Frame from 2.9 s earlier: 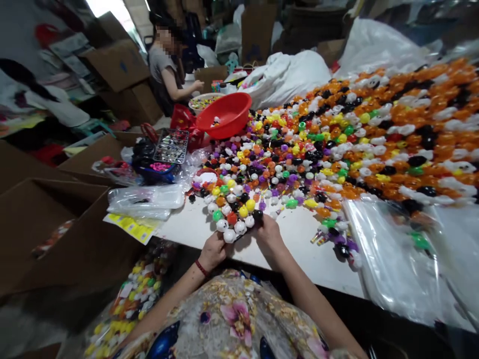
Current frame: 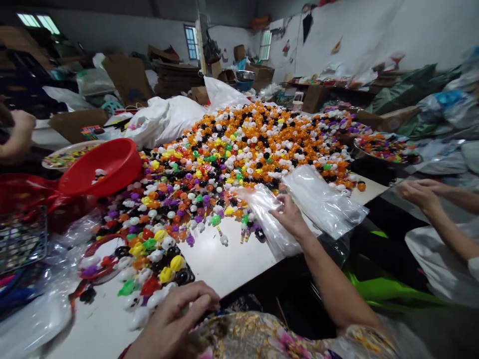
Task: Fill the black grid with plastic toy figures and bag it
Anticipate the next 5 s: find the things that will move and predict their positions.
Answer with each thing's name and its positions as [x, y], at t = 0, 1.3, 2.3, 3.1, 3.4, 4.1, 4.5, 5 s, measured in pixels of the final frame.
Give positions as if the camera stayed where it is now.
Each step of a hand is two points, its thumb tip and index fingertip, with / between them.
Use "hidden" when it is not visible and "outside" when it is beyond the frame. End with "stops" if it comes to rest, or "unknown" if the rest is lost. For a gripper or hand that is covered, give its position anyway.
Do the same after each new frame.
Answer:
clear plastic bag: [271, 219] [277, 216] [273, 220] [264, 211] [246, 199] [214, 272] [221, 260] [175, 218]
left hand: [212, 294]/[216, 308] [264, 211]/[265, 220] [252, 219]/[249, 223] [237, 192]/[234, 203] [222, 155]/[218, 170] [229, 231]/[203, 249] [202, 245]/[190, 217] [118, 205]/[127, 200]
right hand: [271, 210]/[274, 201] [265, 221]/[280, 227] [286, 208]/[287, 211] [267, 226]/[263, 221] [270, 225]/[264, 218] [213, 251]/[223, 249] [224, 222]/[233, 222] [208, 218]/[213, 223]

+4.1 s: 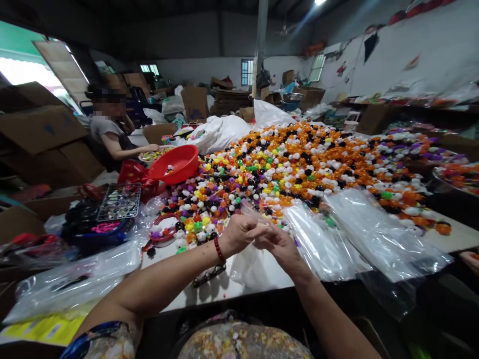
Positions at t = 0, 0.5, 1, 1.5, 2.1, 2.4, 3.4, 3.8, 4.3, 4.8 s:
black grid filled with toy figures: [201, 244] [201, 244] [201, 244] [201, 244] [201, 244] [201, 244] [195, 271] [196, 274] [195, 278] [197, 282]
clear plastic bag: [253, 257] [259, 250] [225, 207] [196, 159] [190, 210] [194, 212] [195, 223] [195, 222] [194, 223] [198, 228]
left hand: [269, 227]/[247, 235] [245, 233]/[239, 207] [194, 188]/[198, 186] [153, 159]/[160, 157] [164, 217]/[172, 221] [183, 233]/[183, 234] [181, 261]/[183, 255] [181, 254]/[182, 254] [178, 256]/[179, 255] [179, 263]/[179, 263]
right hand: [256, 238]/[261, 242] [267, 217]/[272, 222] [250, 214]/[253, 221] [225, 157]/[223, 156] [211, 211]/[211, 211] [211, 222]/[212, 222] [206, 242]/[205, 243] [207, 238]/[211, 237] [207, 243]/[207, 240] unknown

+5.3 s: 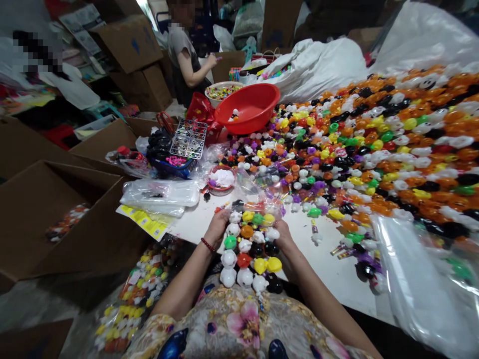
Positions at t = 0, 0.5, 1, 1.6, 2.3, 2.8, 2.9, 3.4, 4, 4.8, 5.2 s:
black grid filled with toy figures: [251, 250] [252, 252] [252, 252] [254, 246] [254, 246] [254, 246] [254, 246] [254, 246] [255, 246] [260, 247] [264, 244]
clear plastic bag: [257, 192] [256, 193] [256, 194] [262, 202] [261, 209] [260, 208] [260, 207] [263, 218] [262, 215] [267, 218] [270, 218]
left hand: [236, 213]/[236, 212] [236, 213]/[237, 212] [237, 211]/[239, 213] [233, 214]/[232, 215] [226, 236]/[231, 237] [229, 226]/[233, 229] [231, 225]/[233, 228] [224, 242]/[226, 248] [234, 239]/[237, 225] [235, 255]/[237, 258] [231, 240]/[234, 237]

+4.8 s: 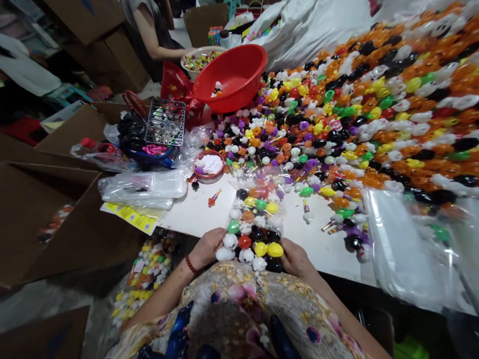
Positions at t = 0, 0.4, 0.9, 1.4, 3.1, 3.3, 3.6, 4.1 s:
black grid filled with toy figures: [252, 231] [254, 230] [259, 233] [261, 237] [264, 229] stops
clear plastic bag: [258, 202] [260, 202] [261, 213] [262, 230] [262, 226] [262, 226] [262, 224] [266, 223]
small white paper label: hidden hidden hidden hidden [209, 163] [206, 160] [212, 166] [269, 273]
left hand: [228, 241]/[230, 243] [223, 228]/[226, 224] [225, 244]/[219, 256] [225, 273]/[212, 283] [209, 157]/[208, 159] [205, 154]/[203, 156] [211, 165]/[203, 163] [260, 263]/[260, 266]
right hand: [278, 247]/[272, 250] [285, 237]/[282, 230] [288, 250]/[286, 259] [285, 284]/[284, 296] [285, 266]/[288, 279] [285, 266]/[288, 280] [291, 260]/[285, 262] [276, 242]/[273, 249]

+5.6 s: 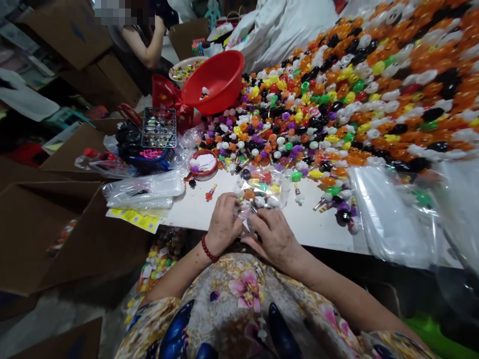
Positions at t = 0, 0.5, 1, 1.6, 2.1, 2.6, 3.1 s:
black grid filled with toy figures: [260, 204] [260, 204] [260, 204] [256, 223] [235, 214] [130, 247] [82, 309]
clear plastic bag: [261, 197] [259, 201] [256, 203] [258, 226] [234, 211] [116, 249] [95, 304]
small white paper label: [248, 218] [259, 209] [262, 211] [267, 223] hidden hidden hidden
left hand: [241, 209]/[242, 208] [249, 213]/[251, 213] [225, 222]/[229, 227] [228, 268]/[218, 280] [179, 176]/[184, 188] outside/[48, 208] [76, 291]/[67, 278]
right hand: [246, 233]/[244, 215] [265, 208]/[262, 203] [282, 231]/[279, 240] [294, 274]/[295, 290] [271, 162]/[265, 164] [114, 193]/[129, 186] [44, 287]/[61, 282]

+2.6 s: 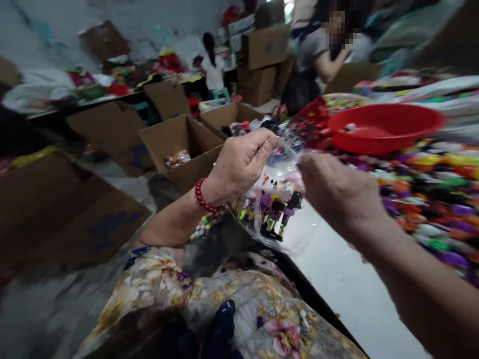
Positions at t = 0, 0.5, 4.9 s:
black grid filled with toy figures: [269, 207] [201, 211] [156, 241]
clear plastic bag: [272, 203] [196, 211] [156, 241]
left hand: [278, 141]/[276, 154] [204, 200]/[203, 188] [187, 249]/[185, 247]
right hand: [299, 169]/[300, 170] [206, 185]/[206, 188] [259, 225]/[266, 227]

